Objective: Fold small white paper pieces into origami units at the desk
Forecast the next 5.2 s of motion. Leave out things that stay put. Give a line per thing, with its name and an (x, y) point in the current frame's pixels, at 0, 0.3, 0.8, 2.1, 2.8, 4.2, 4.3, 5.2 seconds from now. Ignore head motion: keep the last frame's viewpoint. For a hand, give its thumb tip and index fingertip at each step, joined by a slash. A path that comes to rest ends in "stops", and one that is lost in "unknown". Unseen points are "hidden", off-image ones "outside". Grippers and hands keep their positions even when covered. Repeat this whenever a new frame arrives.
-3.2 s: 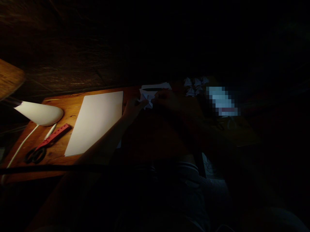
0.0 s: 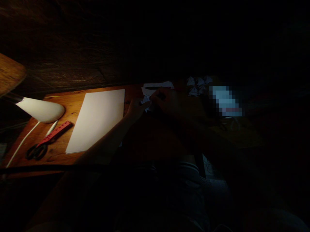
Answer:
right hand: (150, 96)/(152, 99) (150, 96)/(152, 99) (150, 92)/(153, 99) (148, 96)/(154, 101) (148, 99)/(153, 101) (151, 95)/(157, 99) (151, 95)/(157, 99) (147, 103)/(154, 103)

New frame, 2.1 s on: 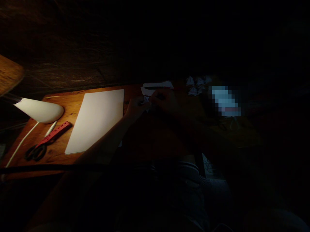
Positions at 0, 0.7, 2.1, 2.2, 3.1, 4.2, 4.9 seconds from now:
right hand: (147, 96)/(153, 101) (148, 99)/(153, 101) (150, 95)/(156, 98) (151, 95)/(157, 99) (146, 103)/(154, 103) stops

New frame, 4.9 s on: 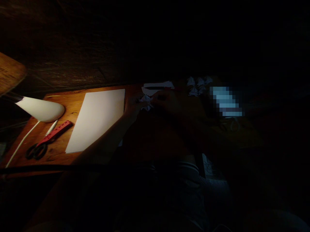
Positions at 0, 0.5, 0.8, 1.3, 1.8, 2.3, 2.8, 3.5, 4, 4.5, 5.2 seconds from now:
small folded white paper piece: (146, 102) (151, 97) (150, 98) (150, 99) (152, 95) (153, 99) (149, 94) (151, 98) (150, 97) (152, 99) (157, 109)
right hand: (149, 101)/(153, 102) (152, 95)/(158, 98) (150, 97)/(157, 100) (151, 102)/(154, 103) (152, 98)/(155, 98) (156, 97)/(154, 94) (150, 96)/(152, 98) (152, 96)/(153, 93) (152, 95)/(156, 99) (157, 97)/(157, 101) (166, 95)/(164, 93)

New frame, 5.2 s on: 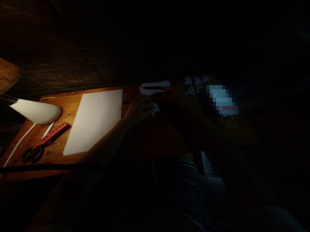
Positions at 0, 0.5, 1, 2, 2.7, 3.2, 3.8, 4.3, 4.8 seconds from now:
right hand: (164, 94)/(162, 93) (164, 94)/(162, 93) (161, 103)/(161, 104) (157, 107)/(156, 106) (160, 108)/(154, 109) (159, 108)/(156, 107) (156, 108)/(159, 108) (156, 107)/(158, 106) (157, 108)/(155, 108)

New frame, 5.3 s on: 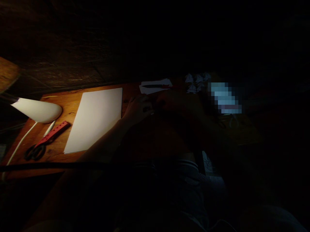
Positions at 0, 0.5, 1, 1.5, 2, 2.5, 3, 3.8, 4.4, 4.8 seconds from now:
left hand: (152, 111)/(151, 110) (151, 110)/(154, 103) (150, 110)/(152, 105) (150, 111)/(150, 103) (150, 110)/(149, 105) (150, 111)/(150, 105) (149, 111)/(149, 104) (149, 111)/(149, 104) (151, 111)/(150, 105) (150, 111)/(149, 109)
right hand: (162, 108)/(156, 110) (159, 108)/(155, 107) (159, 108)/(154, 107) (160, 108)/(155, 107) (160, 108)/(154, 108) (154, 107)/(154, 103) (157, 107)/(155, 106) (157, 108)/(155, 108) stops

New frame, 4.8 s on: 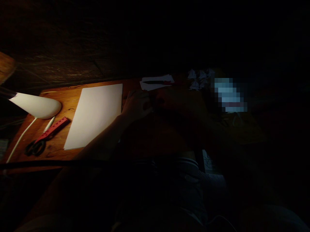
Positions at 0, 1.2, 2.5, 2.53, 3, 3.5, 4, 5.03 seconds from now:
small folded white paper piece: hidden (152, 109) (152, 109) (152, 109) hidden hidden hidden (147, 99)
left hand: (151, 108)/(150, 106) (150, 108)/(150, 105) (151, 108)/(152, 105) (151, 108)/(151, 105) (151, 109)/(151, 107) (151, 108)/(151, 108) (148, 109)/(150, 109) (148, 102)/(146, 97)

